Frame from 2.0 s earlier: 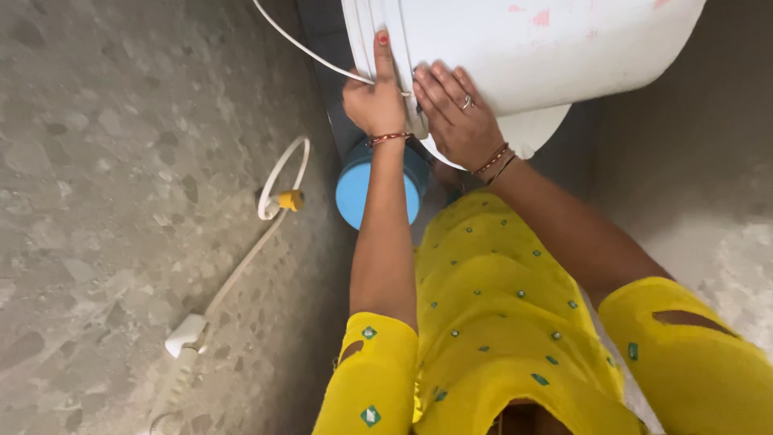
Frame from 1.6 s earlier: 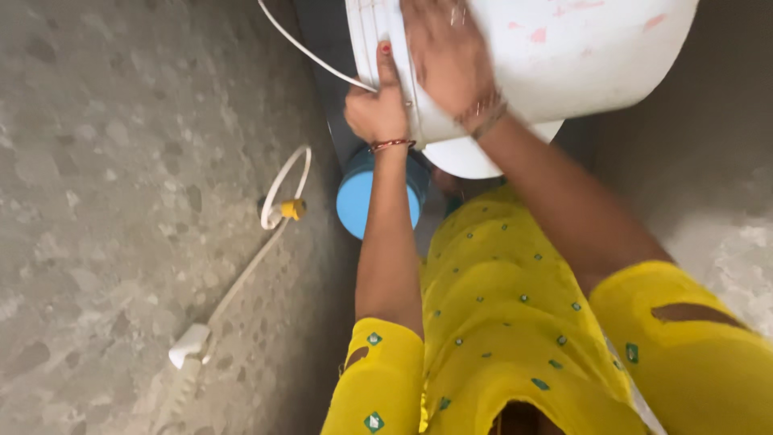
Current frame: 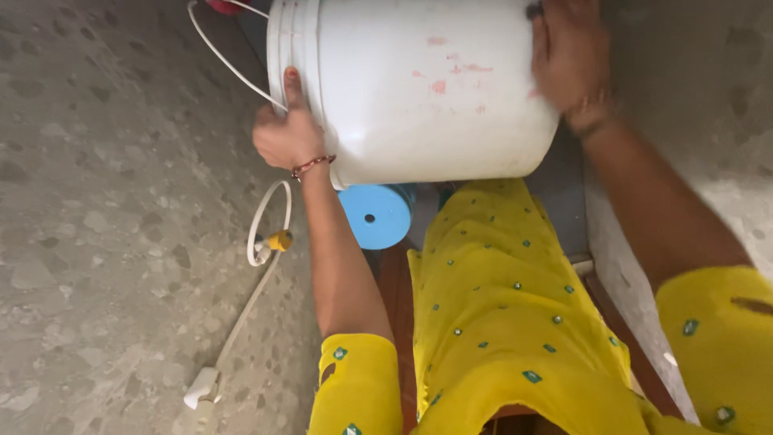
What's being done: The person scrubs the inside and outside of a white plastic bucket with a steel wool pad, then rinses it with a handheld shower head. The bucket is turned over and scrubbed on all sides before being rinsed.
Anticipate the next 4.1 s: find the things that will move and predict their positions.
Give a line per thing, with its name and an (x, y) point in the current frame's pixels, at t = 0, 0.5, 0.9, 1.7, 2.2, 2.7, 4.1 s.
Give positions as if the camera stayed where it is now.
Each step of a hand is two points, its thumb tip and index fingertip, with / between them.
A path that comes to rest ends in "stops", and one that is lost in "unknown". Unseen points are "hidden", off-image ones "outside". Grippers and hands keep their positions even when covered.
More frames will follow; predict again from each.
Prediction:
white plastic bucket: (417, 85) (413, 77) (412, 84) (432, 100) (487, 69) (501, 85) (402, 101)
dark grey steel wool pad: (535, 11) (535, 52) (543, 66) (558, 92) (633, 58) (388, 134) (451, 151)
left hand: (296, 71)/(289, 111) (291, 99)/(300, 126) (302, 117)/(307, 131) (320, 111)/(318, 138) (356, 118)/(369, 125) (369, 131)/(382, 127) (391, 146)/(332, 152)
right hand: (543, 46)/(547, 16) (534, 65)/(547, 22) unknown

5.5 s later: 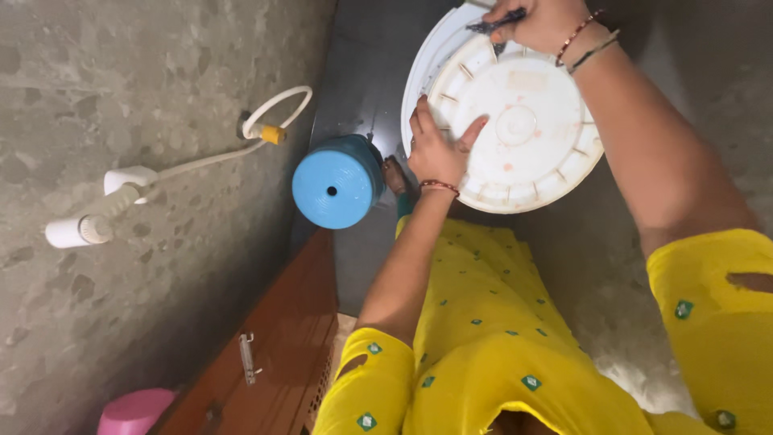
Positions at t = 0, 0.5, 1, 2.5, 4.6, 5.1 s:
white plastic bucket: (510, 123) (521, 126) (526, 129) (532, 123) (526, 124) (524, 117)
dark grey steel wool pad: (498, 23) (616, 40) (587, 44) (537, 46) hidden (623, 118)
left hand: (487, 119)/(420, 96) (491, 119)/(427, 89) (505, 116)/(442, 79) (511, 111)/(436, 77) (508, 108)/(433, 76) (504, 94)/(429, 68)
right hand: (491, 38)/(488, 15) (615, 8)/(617, 5) (602, 75)/(599, 49) (549, 63)/(545, 45) unknown

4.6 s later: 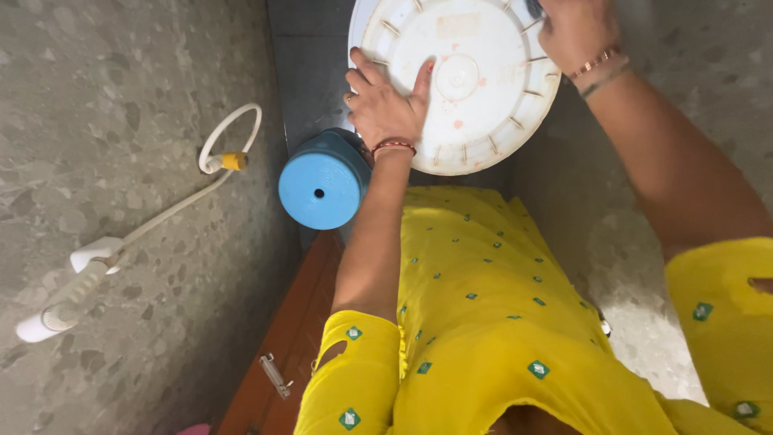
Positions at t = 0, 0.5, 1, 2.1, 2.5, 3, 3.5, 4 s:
white plastic bucket: (457, 75) (451, 68) (453, 63) (458, 60) (423, 74) (424, 76) (428, 76) (433, 75)
dark grey steel wool pad: hidden (555, 41) (546, 4) outside (506, 92) (511, 58) (495, 9) (498, 16)
left hand: (432, 63)/(347, 52) (423, 50)/(340, 45) (425, 51)/(341, 44) (448, 30)/outside (451, 3)/outside (429, 50)/(327, 32) (444, 58)/(341, 28) (451, 57)/(348, 23)

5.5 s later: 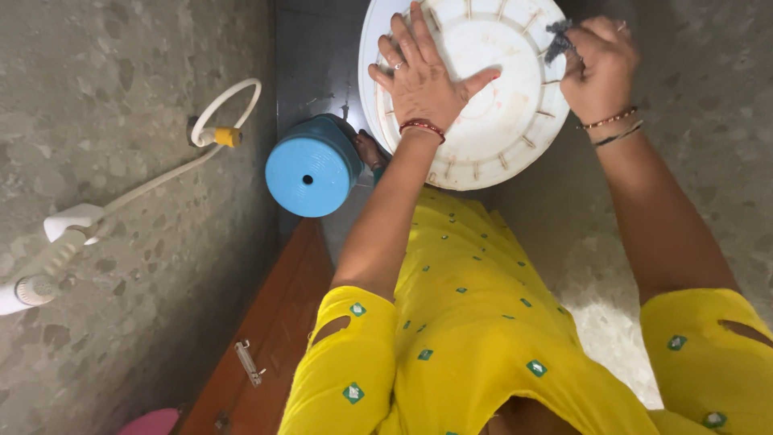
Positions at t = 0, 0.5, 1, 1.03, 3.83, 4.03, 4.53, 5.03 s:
white plastic bucket: (478, 87) (475, 86) (460, 78) (459, 78) (473, 81) (472, 82) (465, 83) (462, 85)
dark grey steel wool pad: (559, 40) (552, 30) (544, 20) (545, 28) outside (552, 13) (550, 90) (544, 40)

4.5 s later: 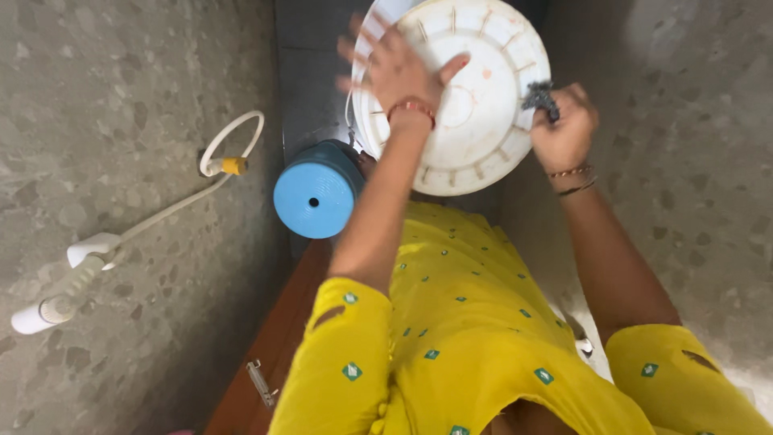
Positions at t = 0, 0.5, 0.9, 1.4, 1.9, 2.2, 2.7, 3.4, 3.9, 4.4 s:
dark grey steel wool pad: (540, 99) (531, 52) (529, 37) (458, 24) (531, 33) (475, 23) (532, 52) (511, 24) (510, 21) (524, 55)
left hand: (471, 61)/(381, 13) (469, 75)/(375, 42) (470, 71)/(377, 42) (473, 73)/(382, 37) (475, 72)/(385, 34) (480, 79)/(391, 32) (495, 91)/outside (476, 89)/(397, 21) stops
right hand: (545, 109)/(545, 97) (535, 63)/(533, 49) (542, 57)/(534, 43) (478, 28)/(474, 19) (543, 48)/(534, 34) (496, 29)/(487, 17) (545, 63)/(538, 50) (526, 35)/(516, 19) (522, 30)/(515, 21) (519, 66)/(525, 45)

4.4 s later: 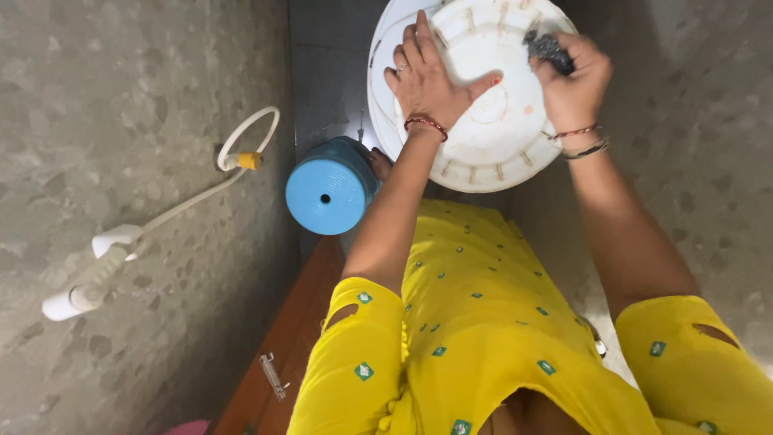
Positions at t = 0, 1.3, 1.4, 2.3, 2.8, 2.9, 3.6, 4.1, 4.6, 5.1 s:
dark grey steel wool pad: (547, 50) (510, 7) (507, 8) (479, 17) (456, 44) (456, 46) (469, 47) (479, 39) (471, 47) (448, 44)
left hand: (501, 81)/(417, 11) (468, 103)/(398, 68) (468, 101)/(398, 66) (467, 99)/(401, 67) (468, 100)/(402, 66) (467, 100)/(403, 67) (466, 94)/(400, 64) (467, 94)/(402, 65) (463, 97)/(402, 67) (460, 101)/(404, 67)
right hand: (541, 60)/(548, 39) (526, 13)/(522, 11) unknown

